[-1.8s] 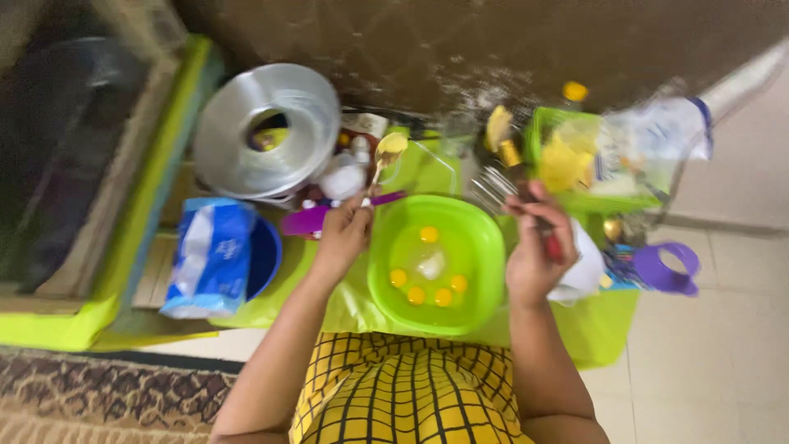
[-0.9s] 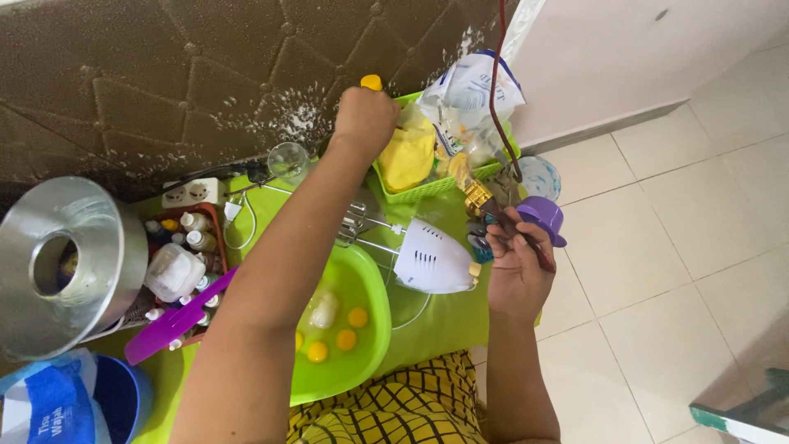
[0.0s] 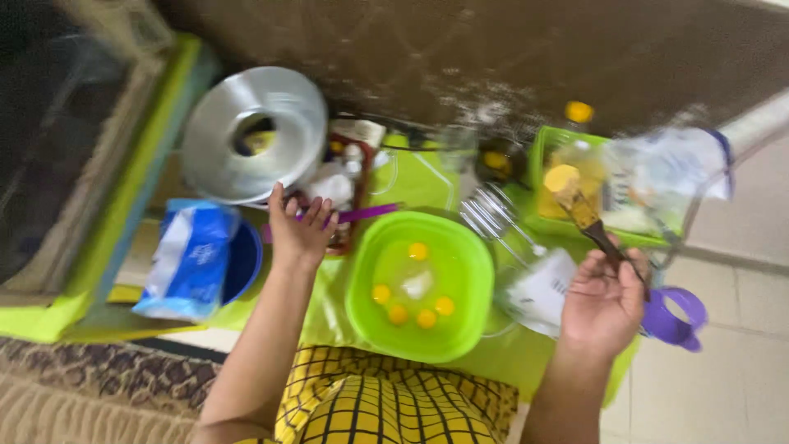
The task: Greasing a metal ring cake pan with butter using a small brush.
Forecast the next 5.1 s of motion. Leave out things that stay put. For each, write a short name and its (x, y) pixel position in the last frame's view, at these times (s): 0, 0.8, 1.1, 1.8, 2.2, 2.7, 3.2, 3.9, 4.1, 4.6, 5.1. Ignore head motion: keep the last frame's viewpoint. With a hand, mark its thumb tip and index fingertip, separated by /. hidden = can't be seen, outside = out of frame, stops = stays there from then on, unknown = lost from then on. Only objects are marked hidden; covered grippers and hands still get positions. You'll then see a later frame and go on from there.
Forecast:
metal ring cake pan: (254, 134) (251, 168) (346, 198) (371, 223) (371, 222) (403, 242) (419, 252) (401, 243) (383, 220) (396, 231) (387, 245)
small red-handled brush: (595, 229) (501, 229) (502, 283) (469, 281) (401, 336) (344, 315) (426, 232) (474, 237) (447, 290) (420, 313) (406, 333)
left hand: (278, 185)/(299, 187) (265, 242)/(260, 223) (284, 278)/(296, 250) (296, 300)/(308, 267) (289, 294)/(314, 262) (302, 301)/(342, 269) (320, 299)/(339, 269) (288, 283)/(331, 254) (279, 278)/(319, 242) (295, 308)/(317, 262) (315, 336)/(298, 251)
right hand: (625, 263)/(633, 249) (563, 245)/(547, 233) (518, 298)/(523, 287) (473, 297)/(472, 292) (414, 350)/(408, 347) (355, 349)/(338, 347) (423, 256)/(425, 246) (473, 261)/(471, 254) (446, 305)/(443, 303) (448, 301)/(449, 294) (418, 340)/(414, 336)

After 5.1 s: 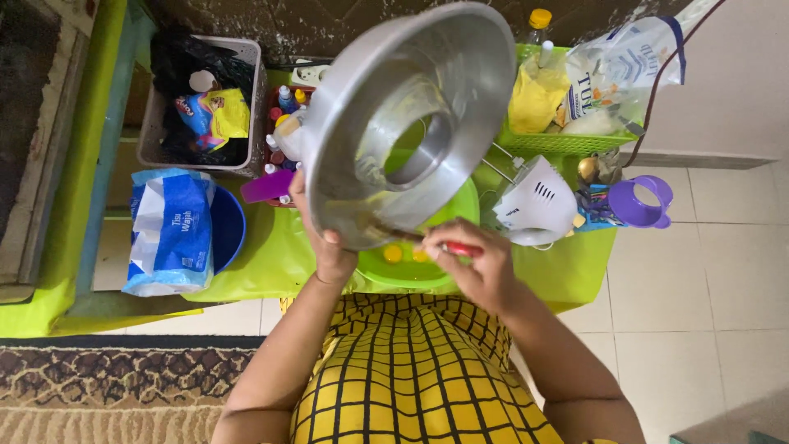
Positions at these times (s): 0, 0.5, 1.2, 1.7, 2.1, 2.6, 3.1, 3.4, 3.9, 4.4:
metal ring cake pan: (409, 130) (439, 145) (401, 122) (408, 135) (396, 137) (399, 140) (394, 140) (385, 131) (393, 134) (398, 134)
small red-handled brush: (422, 239) (424, 217) (395, 231) (427, 198) (472, 183) (458, 182) (459, 176) (440, 206) (491, 143) (463, 177)
left hand: (336, 235)/(308, 159) (357, 247)/(331, 159) (323, 210)/(303, 142) (336, 219)/(310, 146) (321, 222)/(299, 148) (328, 209)/(306, 148) (323, 198)/(304, 147) (314, 196)/(293, 141) (314, 196)/(299, 145) (309, 212)/(297, 148)
right hand: (433, 245)/(429, 241) (448, 210)/(445, 205) (401, 237)/(399, 235) (426, 203)/(423, 199) (468, 189)/(469, 183) (456, 195)/(451, 190) (447, 209)/(439, 199) (434, 232)/(429, 220) (487, 174)/(485, 170) (461, 183)/(459, 181)

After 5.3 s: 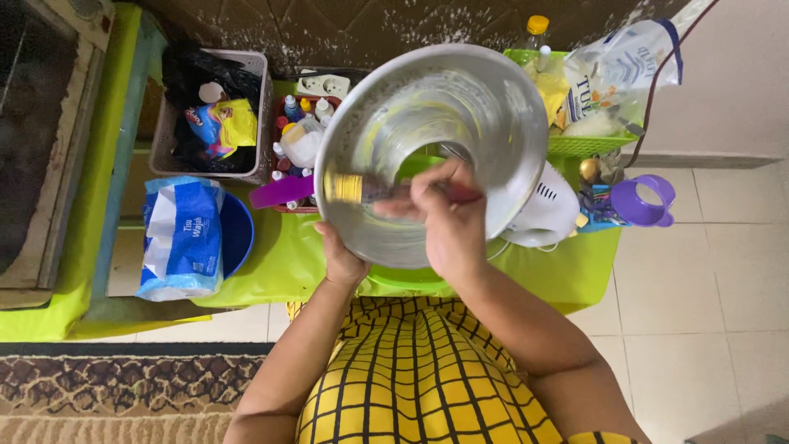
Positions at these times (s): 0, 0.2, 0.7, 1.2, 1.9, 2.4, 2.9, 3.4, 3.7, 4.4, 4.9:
metal ring cake pan: (432, 155) (424, 156) (422, 161) (426, 158) (374, 161) (366, 170) (365, 173) (365, 175) (376, 179) (365, 166) (370, 180)
small red-handled brush: (397, 191) (390, 199) (376, 187) (397, 135) (431, 111) (461, 164) (465, 169) (465, 168) (447, 157) (427, 211) (443, 194)
left hand: (296, 218)/(349, 213) (296, 220)/(344, 188) (296, 214)/(345, 190) (294, 200)/(345, 179) (293, 167)/(281, 138) (306, 141)/(308, 105) (312, 142)/(315, 97) (318, 138)/(318, 89) (331, 164)/(328, 89) (322, 162)/(314, 81) (330, 170)/(329, 97)
right hand: (418, 188)/(419, 187) (416, 188)/(420, 191) (382, 180)/(388, 185) (408, 146)/(418, 155) (445, 145)/(441, 151) (477, 182)/(466, 190) (468, 190)/(466, 195) (469, 196)/(469, 199) (448, 186)/(447, 193) (444, 225)/(438, 231) (460, 215)/(446, 216)

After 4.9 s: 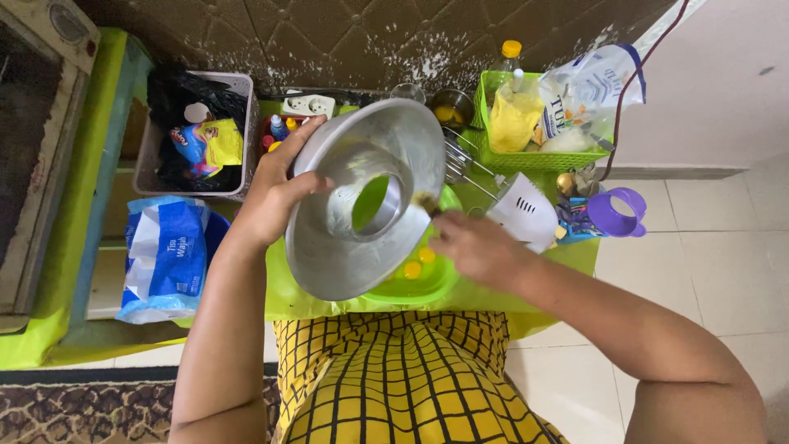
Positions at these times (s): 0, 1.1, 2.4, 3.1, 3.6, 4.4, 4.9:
metal ring cake pan: (366, 200) (379, 179) (369, 202) (377, 200) (398, 206) (387, 183) (402, 191)
small red-handled brush: (435, 213) (460, 178) (468, 186) (450, 195) (466, 177) (426, 211) (420, 183)
left hand: (328, 191)/(327, 121) (332, 204)/(321, 112) (308, 189)/(317, 134) (315, 199)/(326, 130) (336, 234)/(332, 145) (337, 226)/(312, 143) (349, 227)/(329, 146)
right hand: (452, 233)/(439, 235) (463, 210)/(456, 215) (454, 226)/(461, 226) (450, 227)/(450, 228) (459, 178)/(458, 181) (427, 218)/(424, 226) (421, 189)/(420, 194)

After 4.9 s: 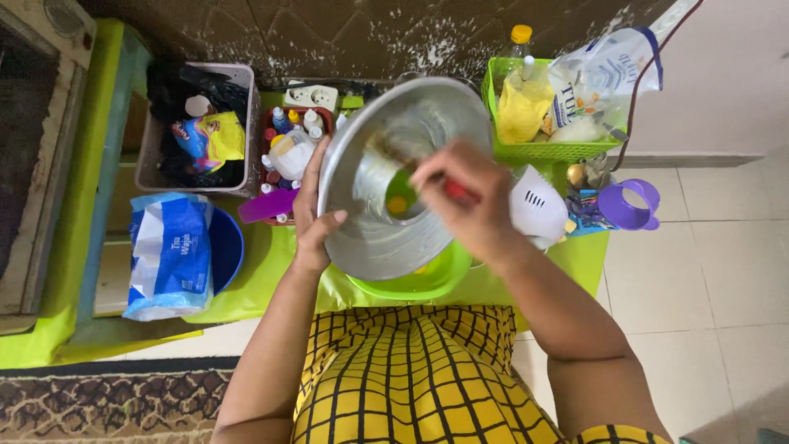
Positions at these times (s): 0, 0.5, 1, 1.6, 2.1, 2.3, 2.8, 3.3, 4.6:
metal ring cake pan: (403, 180) (420, 166) (421, 155) (395, 142) (394, 144) (368, 138) (383, 144) (408, 178) (426, 198)
small red-handled brush: (422, 171) (364, 199) (377, 198) (347, 247) (378, 242) (425, 234) (422, 219) (486, 152) (428, 161)
left hand: (349, 219)/(327, 135) (286, 193)/(324, 169) (287, 199)/(333, 175) (244, 215)/(305, 173) (254, 225)/(298, 178) (229, 225)/(271, 165) (294, 241)/(276, 144) (338, 238)/(318, 147) (326, 185)/(337, 164)
right hand: (422, 178)/(422, 184) (365, 198)/(364, 202) (392, 196)/(400, 196) (359, 267)/(364, 275) (388, 255)/(393, 254) (422, 251)/(425, 241) (432, 220)/(436, 210) (485, 167)/(488, 171) (435, 202)/(445, 210)

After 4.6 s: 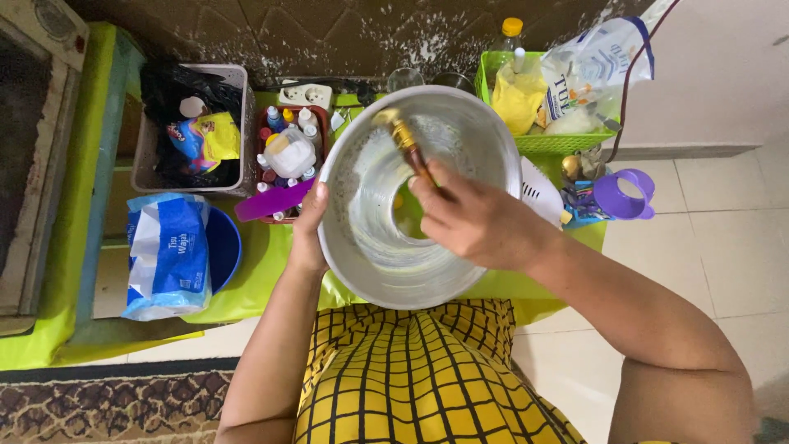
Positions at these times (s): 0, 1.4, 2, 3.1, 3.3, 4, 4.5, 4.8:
metal ring cake pan: (418, 197) (391, 188) (382, 164) (376, 154) (365, 144) (376, 166) (397, 175) (376, 171)
small red-handled brush: (417, 159) (458, 184) (476, 212) (421, 242) (466, 210) (453, 146) (433, 166) (504, 162)
left hand: (318, 186)/(329, 166) (302, 177)/(312, 140) (306, 213)/(298, 133) (247, 181)/(293, 157) (247, 207)/(270, 168) (293, 244)/(277, 154) (311, 214)/(301, 168) (296, 211)/(286, 166)
right hand: (426, 199)/(436, 207) (475, 217)/(473, 225) (476, 222)/(478, 216) (440, 270)/(443, 279) (468, 235)/(469, 241) (447, 175)/(442, 176) (437, 204)/(437, 211) (498, 197)/(499, 198)

